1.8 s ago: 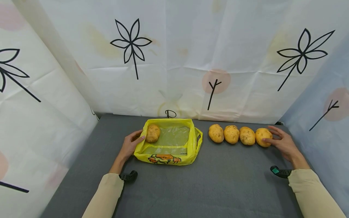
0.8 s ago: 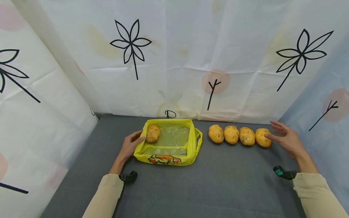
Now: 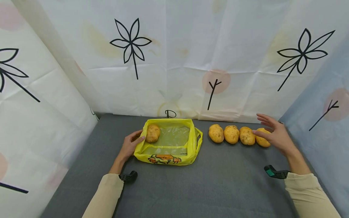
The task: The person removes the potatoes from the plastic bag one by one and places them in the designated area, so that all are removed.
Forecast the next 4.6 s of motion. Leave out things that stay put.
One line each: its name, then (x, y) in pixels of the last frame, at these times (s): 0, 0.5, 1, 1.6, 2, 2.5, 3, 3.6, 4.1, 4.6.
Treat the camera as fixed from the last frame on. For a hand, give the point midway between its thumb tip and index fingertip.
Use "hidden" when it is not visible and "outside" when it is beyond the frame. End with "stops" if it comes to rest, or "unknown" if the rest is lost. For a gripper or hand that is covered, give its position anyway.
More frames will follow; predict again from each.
right hand: (255, 122) (233, 121) (210, 123) (191, 125) (177, 126) (159, 129) (151, 130) (147, 130) (149, 132) (153, 130)

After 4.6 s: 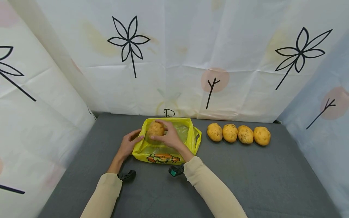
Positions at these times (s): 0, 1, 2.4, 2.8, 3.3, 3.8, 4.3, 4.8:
yellow-brown potato: (156, 131) (167, 127) (199, 126) (210, 126) (227, 127) (244, 127) (261, 126) (274, 127)
right hand: (151, 129) (165, 127) (198, 126) (209, 126) (227, 126) (244, 125) (262, 123) (275, 124)

